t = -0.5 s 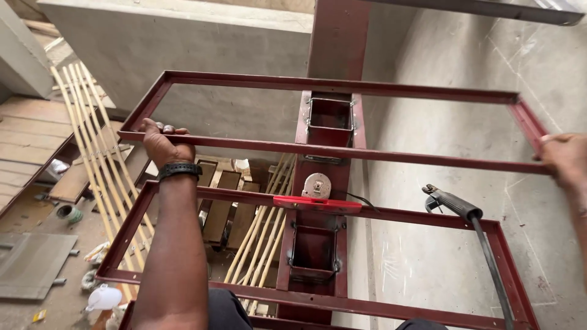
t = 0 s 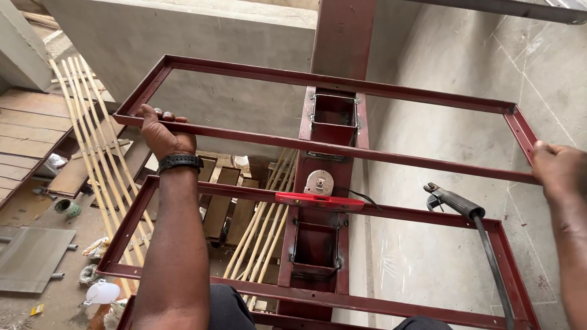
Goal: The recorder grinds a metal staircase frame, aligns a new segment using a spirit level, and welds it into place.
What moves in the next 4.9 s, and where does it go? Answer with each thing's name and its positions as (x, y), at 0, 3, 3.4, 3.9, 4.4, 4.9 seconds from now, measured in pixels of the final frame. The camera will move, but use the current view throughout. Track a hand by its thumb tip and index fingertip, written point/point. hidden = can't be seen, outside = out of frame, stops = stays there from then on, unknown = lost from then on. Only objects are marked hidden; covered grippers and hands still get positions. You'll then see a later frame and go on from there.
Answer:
maroon rectangular steel tread frame: (332, 118) (330, 164) (330, 151) (335, 142) stops
left hand: (140, 107)/(150, 111) (233, 270)/(227, 269) (234, 281)/(228, 278) (232, 286)/(225, 288) (231, 293)/(222, 293) (225, 313)/(218, 311)
right hand: (537, 145)/(537, 152) (339, 173)/(337, 164) (344, 165)/(336, 147) (342, 166)/(336, 152) (340, 160)/(336, 148) (339, 160)/(336, 145)

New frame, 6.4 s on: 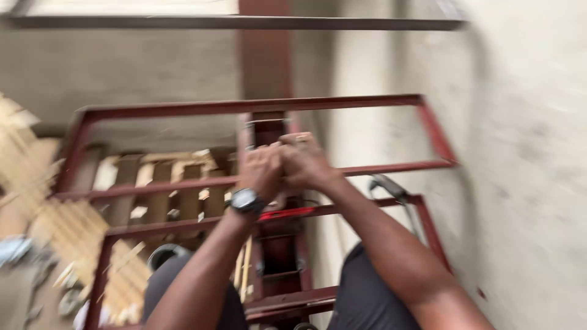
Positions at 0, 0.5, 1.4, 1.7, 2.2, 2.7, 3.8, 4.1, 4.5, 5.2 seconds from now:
maroon rectangular steel tread frame: (266, 141) (275, 138) (285, 144) (283, 146) (263, 145) (272, 146) (278, 153) (278, 150) (270, 158) (274, 150)
left hand: (277, 170)/(278, 151) (276, 172)/(285, 147) (282, 173)/(285, 150) (224, 140)/(210, 128) (72, 178)/(76, 198) (75, 184)/(97, 181) (91, 195)/(102, 201) (103, 197)/(112, 202) (88, 199)/(101, 208) (90, 189)/(107, 197)
right hand: (289, 184)/(284, 148) (452, 145)/(479, 157) (483, 142)/(464, 147) (465, 157)/(450, 154) (457, 151)/(442, 154) (453, 152)/(443, 154) (454, 165)/(452, 158) (447, 160)/(446, 149) (446, 166)/(444, 163) (442, 157)/(442, 154)

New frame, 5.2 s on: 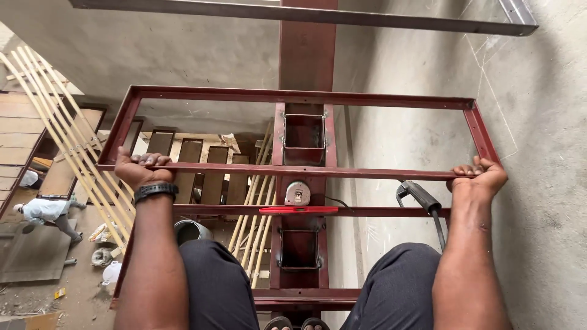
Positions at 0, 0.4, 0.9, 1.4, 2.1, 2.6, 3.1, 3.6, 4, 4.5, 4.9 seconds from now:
maroon rectangular steel tread frame: (304, 134) (302, 133) (304, 129) (295, 90) (306, 87) (315, 86) (309, 107) (307, 126) (310, 113) (305, 122) (303, 121)
left hand: (121, 151)/(137, 160) (104, 156)/(129, 161) (118, 153)/(137, 161) (55, 83)/(82, 81) (67, 55)/(97, 64) (58, 70)/(69, 72) (59, 92)/(84, 107) (95, 131)/(120, 142) (129, 142)/(135, 153) (134, 142)/(138, 152) (129, 138)/(136, 151)
right hand: (481, 163)/(481, 160) (490, 167)/(488, 166) (492, 156)/(488, 156) (568, 74)/(533, 83) (541, 65)/(509, 63) (564, 65)/(524, 66) (513, 110)/(511, 116) (494, 140)/(495, 157) (485, 147)/(488, 128) (470, 152)/(474, 133) (468, 152)/(473, 135)

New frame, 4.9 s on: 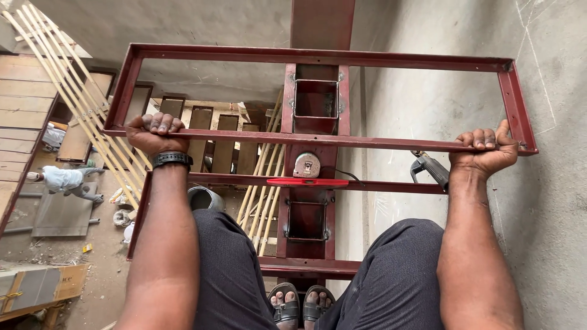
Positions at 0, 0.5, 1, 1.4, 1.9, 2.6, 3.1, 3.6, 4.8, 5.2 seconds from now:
red spirit level: (307, 182) (307, 182) (307, 182) (307, 182) (307, 182) (307, 182) (307, 182) (307, 182) (301, 205) (382, 109)
left hand: (138, 113)/(145, 126) (132, 115)/(147, 123) (130, 115)/(146, 122) (138, 107)/(140, 124) (226, 107)/(165, 120) (312, 125)/(322, 104) (314, 123)/(322, 103) (322, 119)/(321, 107) (321, 128)/(329, 107) (318, 128)/(328, 107)
right hand: (497, 136)/(504, 117) (515, 134)/(501, 141) (526, 137)/(504, 121) (527, 137)/(504, 121) (528, 137)/(500, 119) (521, 140)/(490, 126) (532, 126)/(500, 125) (387, 145)/(382, 138) (316, 199)/(316, 199) (383, 131)/(383, 108)

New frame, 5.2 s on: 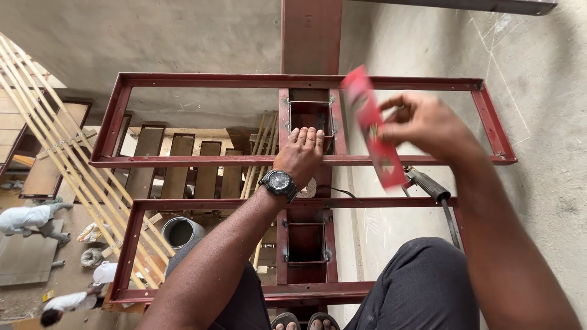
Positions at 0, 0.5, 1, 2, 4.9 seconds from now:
maroon rectangular steel tread frame: (306, 120) (305, 119) (305, 120) (311, 121) (315, 108)
red spirit level: (373, 128) (364, 112) (362, 114) (373, 127) (373, 127)
left hand: (311, 150)/(319, 129) (311, 150)/(319, 129) (311, 150)/(320, 130) (308, 156)/(320, 131) (328, 141)/(329, 120)
right hand: (376, 149)/(374, 128) (360, 113)/(366, 101) (359, 116)/(365, 104) (451, 42)/(453, 46) unknown

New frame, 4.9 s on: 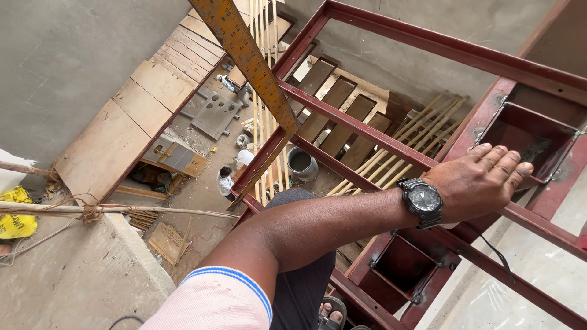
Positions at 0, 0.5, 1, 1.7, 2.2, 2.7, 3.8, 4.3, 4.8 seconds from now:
maroon rectangular steel tread frame: (518, 133) (521, 137) (503, 145) (498, 142) (522, 132) (535, 131) stops
left hand: (501, 184)/(528, 160) (504, 184)/(529, 161) (473, 178)/(507, 165) (471, 179)/(505, 162) (509, 178)/(532, 157) (523, 187)/(544, 158) (518, 198)/(539, 161) (512, 188)/(519, 165) (520, 186)/(535, 158)

